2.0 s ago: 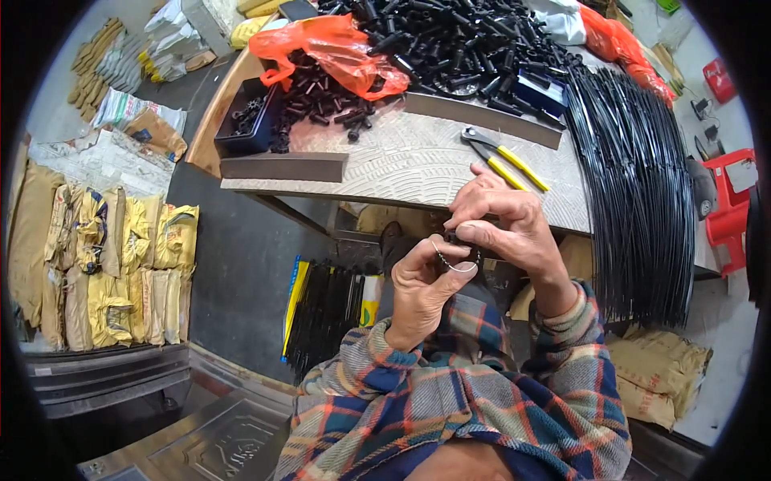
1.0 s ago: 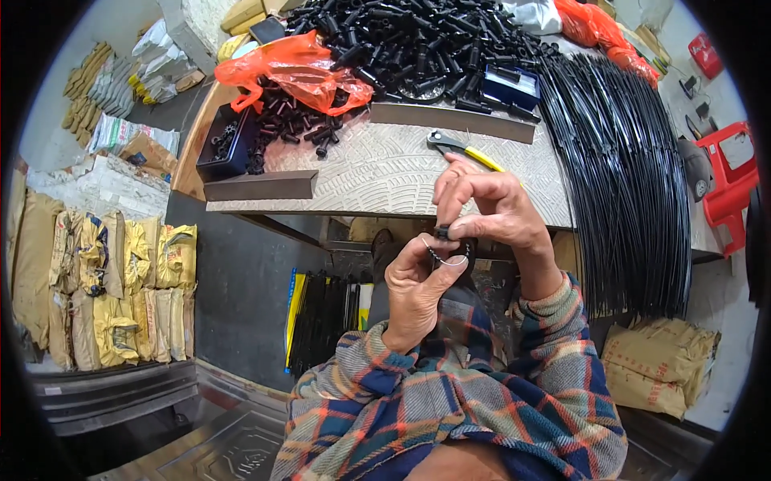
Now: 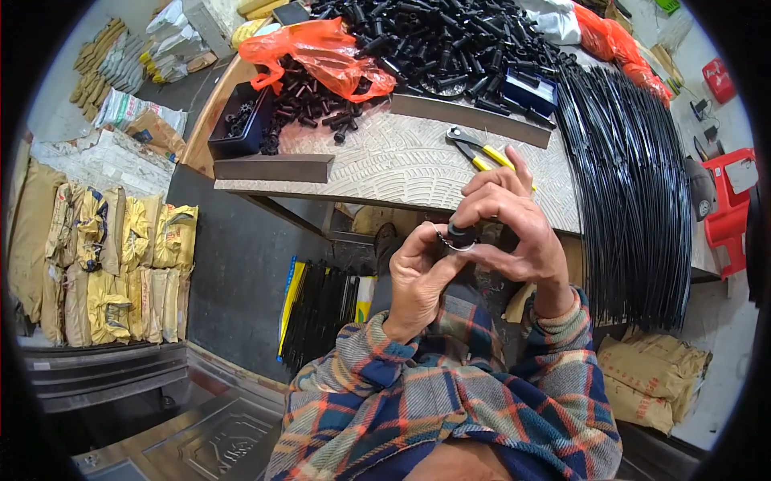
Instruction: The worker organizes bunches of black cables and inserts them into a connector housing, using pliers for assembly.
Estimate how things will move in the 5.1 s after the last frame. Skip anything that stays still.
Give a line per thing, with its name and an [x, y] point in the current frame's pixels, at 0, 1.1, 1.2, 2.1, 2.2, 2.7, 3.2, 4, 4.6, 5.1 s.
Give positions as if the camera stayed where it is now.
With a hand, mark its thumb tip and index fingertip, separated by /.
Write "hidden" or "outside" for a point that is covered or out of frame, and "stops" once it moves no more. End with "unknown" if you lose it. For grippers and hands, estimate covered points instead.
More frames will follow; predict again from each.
yellow-handled pliers: [479, 149] [479, 149] [479, 149] [479, 149] [479, 149] [479, 149] [479, 149] [484, 147] [475, 281] [476, 338]
rib bundle with round black connector: [460, 233] [443, 263] [434, 276] [388, 326] [378, 317] [390, 278] [380, 312] [389, 296] [397, 297] [411, 339]
thin silver wire: [455, 249] [461, 247] [458, 265] [399, 307] [387, 296] [398, 265] [400, 308] [407, 283] [417, 286] [432, 304]
left hand: [463, 253]/[457, 231] [444, 279]/[438, 253] [436, 294]/[430, 268] [385, 329]/[387, 317] [380, 323]/[380, 308] [387, 287]/[380, 260] [405, 322]/[395, 296] [379, 310]/[410, 289] [388, 310]/[416, 294] [425, 363]/[436, 306]
right hand: [461, 252]/[469, 229] [453, 275]/[455, 262] [442, 296]/[450, 281] [405, 340]/[407, 318] [397, 327]/[401, 300] [393, 291]/[402, 271] [405, 307]/[402, 296] [487, 163]/[505, 158] [495, 262]/[472, 244] [505, 360]/[500, 340]

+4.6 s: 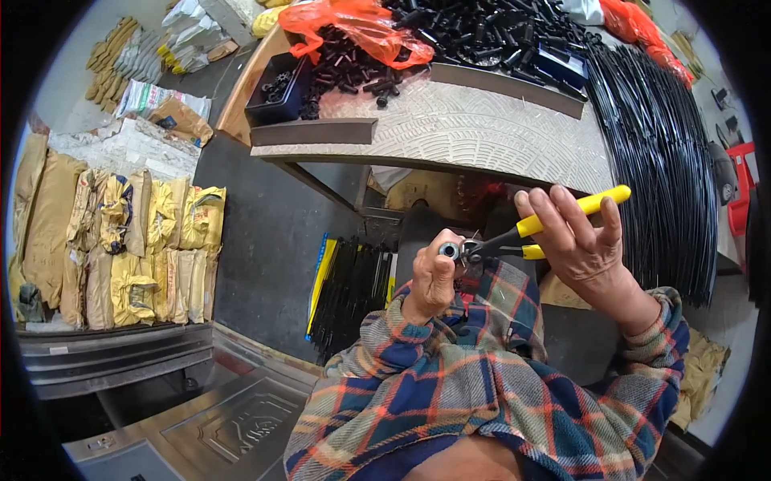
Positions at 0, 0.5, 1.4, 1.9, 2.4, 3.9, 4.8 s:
yellow-handled pliers: [525, 237] [526, 297] [539, 304] [538, 320] [527, 271] [490, 42] [529, 228]
rib bundle with round black connector: [449, 251] [462, 295] [479, 301] [480, 308] [473, 279] [441, 231] [466, 255]
thin silver wire: [470, 240] [483, 261] [501, 292] hidden hidden hidden [481, 256]
left hand: [444, 261]/[465, 252] [477, 321]/[488, 262] [492, 332]/[512, 279] [485, 342]/[512, 294] [499, 309]/[496, 260] [438, 233]/[463, 224] [459, 261]/[483, 249]
right hand: [545, 217]/[524, 196] [554, 320]/[548, 300] [557, 326]/[551, 303] [556, 335]/[535, 320] [545, 281]/[533, 258] [493, 62]/[500, 57] [480, 258]/[484, 252]

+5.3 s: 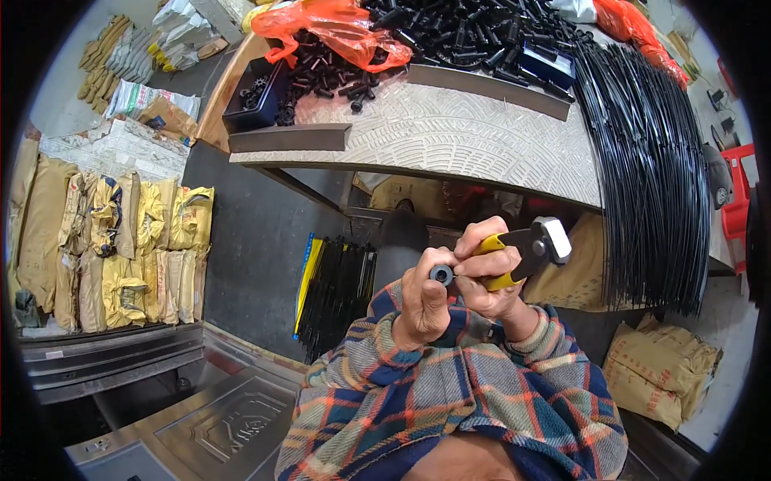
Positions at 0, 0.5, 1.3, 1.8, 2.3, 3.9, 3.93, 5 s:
yellow-handled pliers: [516, 255] [463, 240] [460, 252] [448, 265] [479, 278] [542, 137] stops
rib bundle with round black connector: [441, 275] [412, 266] [403, 266] [402, 263] [421, 274] hidden hidden hidden
left hand: [433, 284]/[456, 266] [401, 280]/[431, 258] [393, 276]/[427, 256] [393, 269]/[428, 238] [413, 285]/[449, 263] [409, 244]/[399, 222] [419, 249]/[411, 228] [560, 235]/[575, 226]
right hand: [453, 276]/[460, 274] [430, 272]/[432, 263] [498, 252]/[480, 221] [489, 273]/[482, 258] [527, 305]/[505, 291] [594, 161]/[612, 159] [593, 160]/[611, 157] [623, 135]/[625, 141]

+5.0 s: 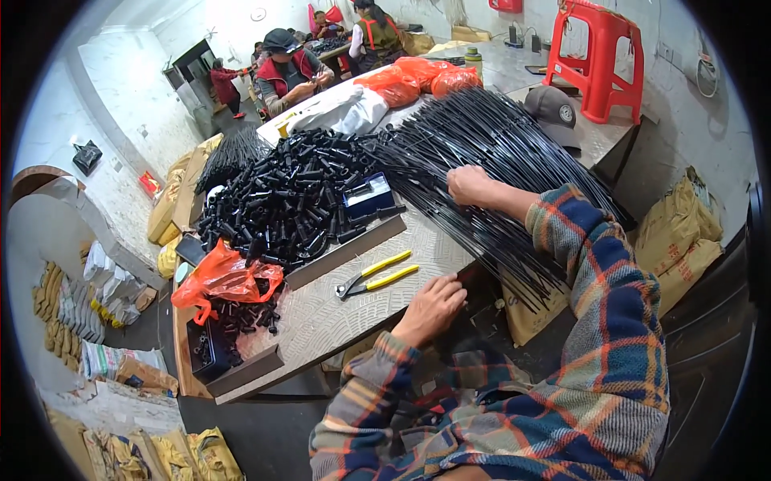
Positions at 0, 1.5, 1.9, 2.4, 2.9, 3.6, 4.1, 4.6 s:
bunch of long black rods: [472, 192] [446, 63] [386, 164] [300, 252] [313, 259] [300, 264] [347, 245] [321, 251]
left hand: [462, 305]/[466, 289] [499, 253]/[479, 229] [423, 263]/[413, 250] [284, 227]/[288, 220] [300, 244]/[314, 230] [284, 248]/[299, 234] [354, 238]/[358, 212] [318, 246]/[332, 224]
right hand: [452, 188]/[459, 188] [411, 5]/[419, 17] [356, 145]/[367, 148] [344, 312]/[340, 297] [349, 284]/[344, 290] [474, 177]/[482, 174] [388, 121]/[398, 119] [337, 260]/[350, 263]

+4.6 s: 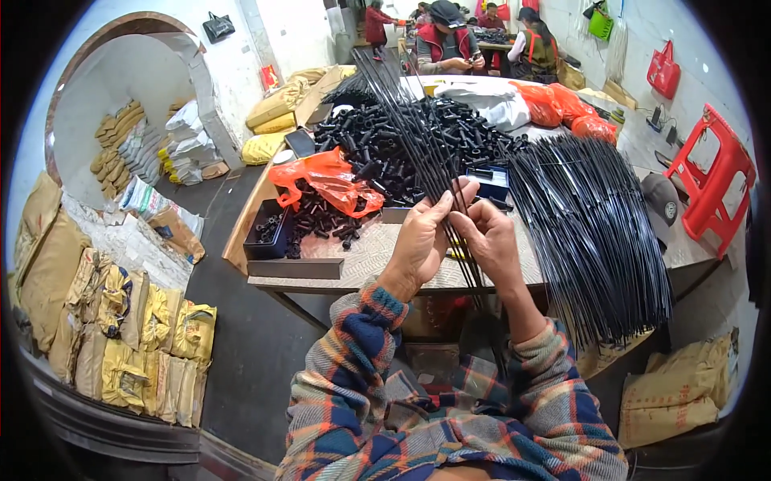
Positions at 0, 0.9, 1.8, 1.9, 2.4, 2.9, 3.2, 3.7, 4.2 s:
yellow-handled pliers: [455, 253] [455, 253] [455, 253] [455, 253] [476, 246] [487, 229] stops
bunch of long black rods: [443, 198] [388, 254] [411, 246] [407, 251] [425, 271] [428, 251] [429, 251] [426, 250] [426, 256]
left hand: [445, 193]/[463, 183] [405, 244]/[406, 223] [403, 215]/[431, 219] [419, 234]/[434, 241] [432, 310]/[443, 302] [434, 293]/[438, 257] [429, 295]/[438, 260] [421, 285]/[437, 253] [414, 285]/[433, 255]
right hand: [453, 213]/[461, 222] [421, 304]/[408, 309] [416, 303]/[409, 304] [414, 304]/[407, 305] [480, 257]/[486, 239] [475, 166]/[477, 166] [487, 178]/[486, 181] [468, 176]/[464, 175] [460, 208]/[446, 204]

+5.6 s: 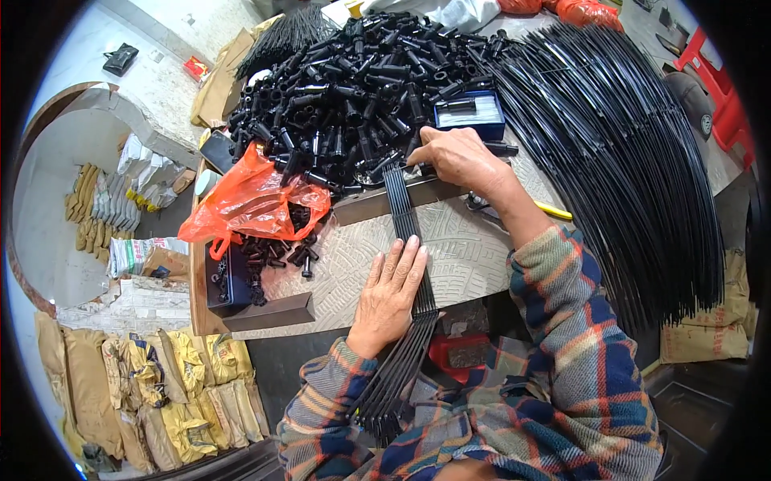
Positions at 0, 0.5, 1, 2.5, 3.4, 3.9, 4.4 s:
thin silver wire: [396, 168] [393, 172] [397, 172] [426, 340] stops
left hand: [410, 290]/[423, 250] [411, 289]/[424, 250] [409, 291]/[420, 252] [449, 339]/[421, 275] [451, 334]/[427, 274] stops
right hand: [436, 163]/[414, 163] [418, 161]/[411, 164] [423, 160]/[422, 156] [431, 140]/[429, 137] [434, 176]/[421, 178] [427, 176]/[415, 177] [424, 174]/[412, 176]

